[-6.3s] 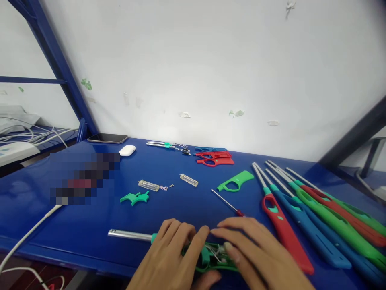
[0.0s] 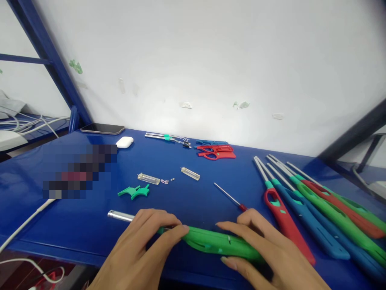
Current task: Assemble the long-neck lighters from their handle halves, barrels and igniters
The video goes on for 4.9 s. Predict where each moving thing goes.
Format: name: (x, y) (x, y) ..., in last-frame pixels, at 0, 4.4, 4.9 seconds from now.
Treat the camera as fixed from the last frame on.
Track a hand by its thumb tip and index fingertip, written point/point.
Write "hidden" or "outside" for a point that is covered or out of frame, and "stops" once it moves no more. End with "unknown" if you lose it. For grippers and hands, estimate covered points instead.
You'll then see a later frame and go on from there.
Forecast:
green long-neck lighter body: (190, 236) (195, 230) (189, 229)
green handle cover half: (218, 239) (221, 236) (230, 235)
left hand: (162, 237)/(186, 230) (190, 243)/(196, 230) (162, 175)/(166, 181)
right hand: (231, 251)/(216, 228) (223, 245)/(212, 228) (253, 217)/(243, 205)

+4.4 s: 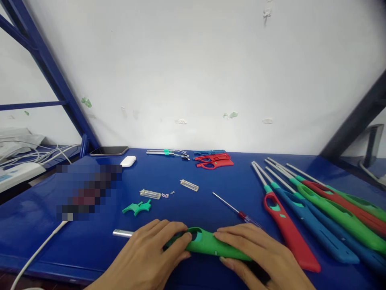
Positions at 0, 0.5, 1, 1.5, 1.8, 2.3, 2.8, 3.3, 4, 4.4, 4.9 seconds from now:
green long-neck lighter body: (193, 240) (188, 239) (188, 239) (188, 239) (188, 239) (188, 239) (188, 239) (188, 239) (188, 239) (188, 237) (183, 238)
green handle cover half: (214, 243) (222, 242) (222, 242) (222, 242) (222, 242) (222, 242) (222, 242) (222, 242) (222, 242) (204, 231) (201, 231)
screwdriver with clear red handle: (241, 214) (241, 214) (245, 211) (277, 229) (282, 226) (284, 230) (283, 229) (285, 230) (291, 234) (296, 235) (276, 221)
left hand: (186, 252)/(194, 241) (163, 189)/(167, 194) (170, 190)/(169, 197) (204, 221)/(214, 228) (217, 227)/(234, 237) (219, 232)/(233, 238) (222, 235)/(237, 235) (223, 236)/(240, 239) (227, 240)/(245, 232) (246, 234)/(264, 224) (239, 242)/(252, 228)
right hand: (224, 255)/(211, 238) (250, 224)/(241, 212) (258, 220)/(249, 210) (287, 219)/(291, 211) (299, 218)/(299, 212) (301, 220)/(302, 217) (297, 219)/(298, 216) (302, 222)/(300, 216) (304, 224)/(303, 215) (293, 230)/(300, 219) (269, 220)/(269, 198)

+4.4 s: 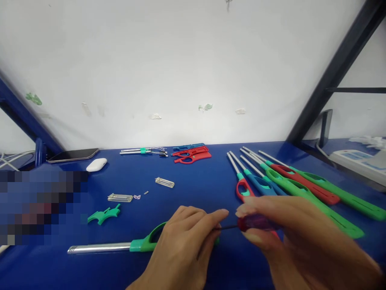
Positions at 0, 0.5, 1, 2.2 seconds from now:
screwdriver with clear red handle: (241, 224) (226, 212) (219, 213) (218, 210)
left hand: (212, 226)/(228, 214) (209, 235)/(221, 219) (211, 240)/(220, 225) (206, 245)/(219, 226)
right hand: (245, 218)/(246, 207) (227, 211)/(221, 188) (219, 206)/(207, 197) (218, 204)/(209, 196)

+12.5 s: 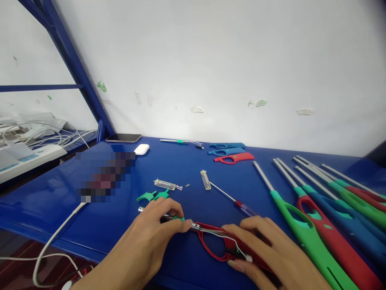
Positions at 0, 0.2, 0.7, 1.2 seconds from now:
left hand: (171, 220)/(193, 225) (169, 221)/(196, 225) (165, 222)/(196, 226) (162, 224)/(195, 228)
right hand: (234, 252)/(222, 230) (234, 251)/(221, 230) (236, 250)/(222, 232) (242, 253)/(226, 231)

